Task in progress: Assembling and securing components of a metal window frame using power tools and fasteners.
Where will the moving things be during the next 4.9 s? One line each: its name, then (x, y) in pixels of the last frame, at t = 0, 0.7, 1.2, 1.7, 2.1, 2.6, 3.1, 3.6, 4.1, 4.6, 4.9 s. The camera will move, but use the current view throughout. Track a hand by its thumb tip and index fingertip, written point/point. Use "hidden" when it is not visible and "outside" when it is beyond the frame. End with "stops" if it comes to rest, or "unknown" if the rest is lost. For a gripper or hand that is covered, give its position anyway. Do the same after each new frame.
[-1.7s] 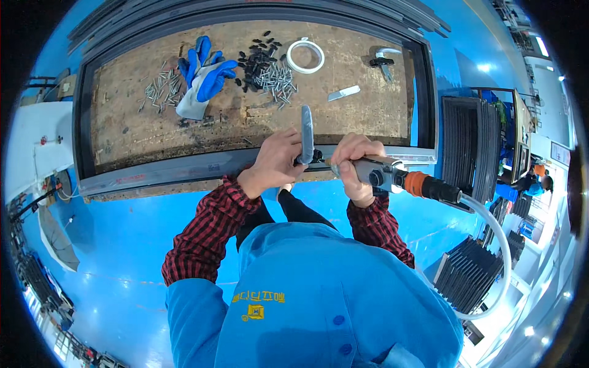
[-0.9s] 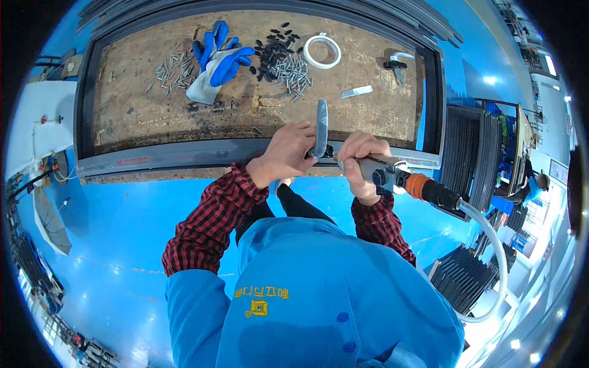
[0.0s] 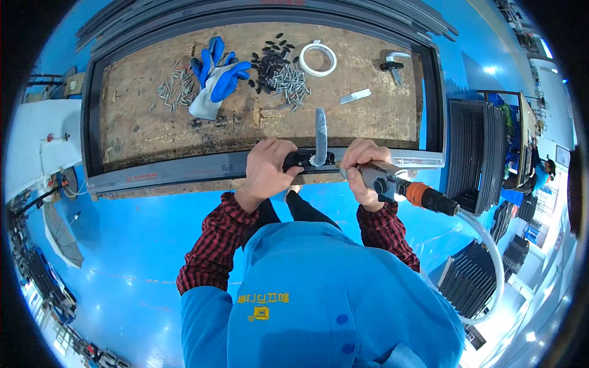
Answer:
silver pneumatic screwdriver with orange collar: (392, 183) (389, 195) (402, 228) (365, 207) (346, 208) (348, 204) (346, 203) (340, 204) (382, 212) (389, 176) (392, 179)
right hand: (346, 173)/(363, 163) (347, 174)/(364, 168) (364, 204)/(380, 198) (325, 183)/(342, 177) (306, 180)/(320, 177) (307, 180)/(320, 176) (305, 179)/(320, 174) (304, 180)/(317, 175) (340, 184)/(359, 175) (357, 162)/(369, 151) (363, 169)/(376, 156)

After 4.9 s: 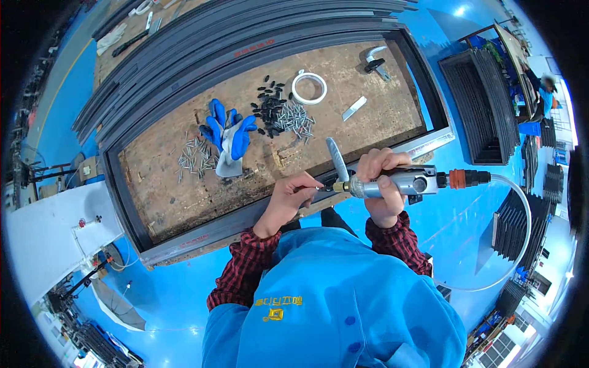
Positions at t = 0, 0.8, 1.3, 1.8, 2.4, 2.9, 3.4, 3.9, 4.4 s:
silver pneumatic screwdriver with orange collar: (405, 182) (401, 180) (406, 174) (402, 161) (383, 185) (374, 195) stops
small silver screw: (319, 189) (317, 180) (322, 181) (325, 183) (332, 180) hidden hidden hidden hidden
left hand: (316, 192)/(322, 189) (315, 179)/(320, 173) (314, 185)/(319, 177) (322, 189)/(325, 182) (319, 183)/(329, 181) (318, 188)/(329, 183) (330, 189)/(326, 178) stops
right hand: (379, 183)/(387, 168) (375, 176)/(382, 162) (383, 171)/(391, 156) (390, 154)/(391, 146) (345, 183)/(353, 169) (336, 191)/(345, 179) stops

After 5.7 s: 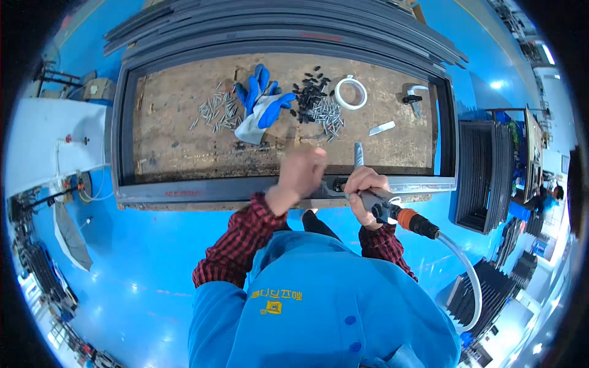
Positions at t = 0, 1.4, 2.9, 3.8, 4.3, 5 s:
silver pneumatic screwdriver with orange collar: (385, 209) (442, 198) (409, 194) (414, 193) stops
left hand: (324, 166)/(322, 158) (349, 198)/(353, 196) (352, 190)/(361, 176) (353, 186)/(351, 170) stops
right hand: (349, 197)/(363, 190) (428, 193)/(434, 182) (381, 188)/(393, 178) (375, 186)/(387, 177) (378, 188)/(392, 181) (376, 187)/(389, 176)

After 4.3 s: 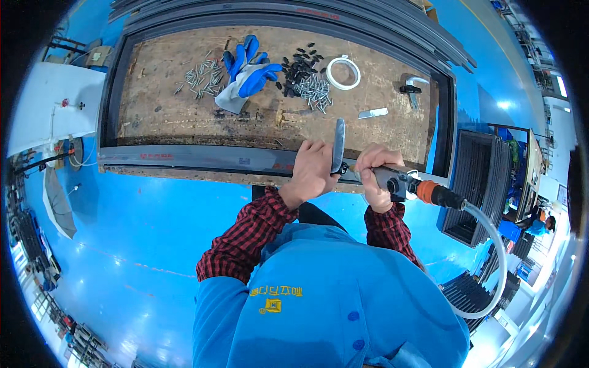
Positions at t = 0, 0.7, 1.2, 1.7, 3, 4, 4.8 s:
silver pneumatic screwdriver with orange collar: (401, 184) (399, 181) (391, 183) (388, 187) (413, 112) stops
silver window handle with black base: (339, 147) (339, 147) (339, 149) (342, 146) (330, 157) (338, 168) (354, 175)
left hand: (336, 171)/(339, 154) (336, 172)/(339, 154) (325, 175)/(329, 155) (316, 177)/(324, 158) (270, 118)/(268, 112) (276, 140)/(281, 126) (287, 142)/(290, 133)
right hand: (359, 171)/(375, 165) (357, 169)/(373, 160) (355, 174)/(371, 161) (358, 172)/(373, 164) (333, 147)/(332, 140) (355, 175)/(358, 165) (360, 185)/(368, 156)

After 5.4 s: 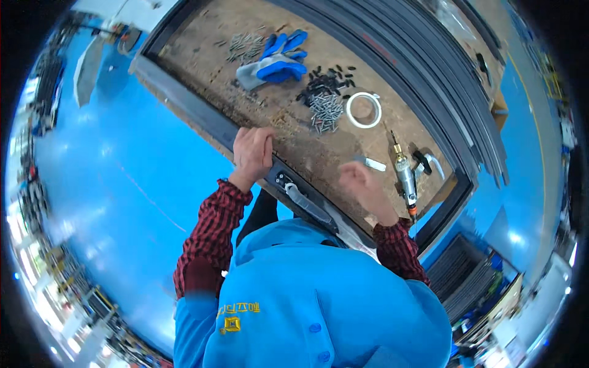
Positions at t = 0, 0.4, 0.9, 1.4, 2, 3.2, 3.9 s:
silver window handle with black base: (306, 204) (306, 204) (297, 188) (305, 201) (313, 202) stops
left hand: (270, 139)/(273, 134) (270, 137)/(272, 131) (273, 138)/(275, 133) (272, 133)/(273, 126) (263, 129)/(269, 124) (271, 180)/(283, 165) (272, 178)/(277, 158)
right hand: (335, 201)/(335, 178) (312, 199)/(316, 183) (298, 165)/(301, 163) (312, 217)/(313, 224) (326, 240)/(331, 239) (326, 224)/(323, 220) (332, 224)/(352, 218)

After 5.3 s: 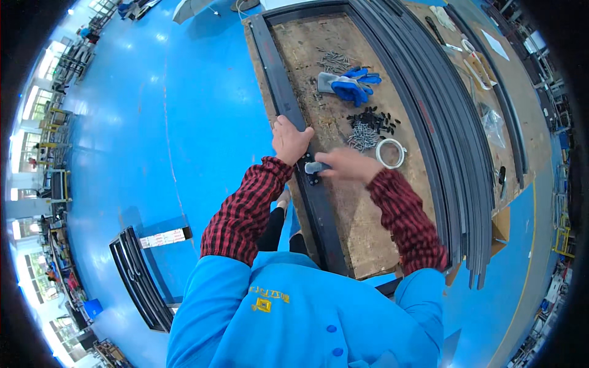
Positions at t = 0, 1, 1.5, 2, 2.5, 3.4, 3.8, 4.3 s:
silver window handle with black base: (318, 167) (317, 185) (314, 171) (308, 174) (316, 171) (314, 183) stops
left hand: (307, 129)/(286, 125) (309, 130)/(289, 127) (307, 132)/(288, 127) (307, 128)/(288, 125) (309, 131)/(289, 125) (307, 217)/(306, 219) (315, 200)/(314, 204) (302, 167)/(298, 184)
right hand: (321, 173)/(325, 167) (319, 171)/(319, 184) (321, 178)/(329, 172) (304, 181)/(310, 188) (319, 185)/(321, 178) (340, 205)/(340, 204) (335, 206)/(337, 206) (314, 186)/(315, 189)

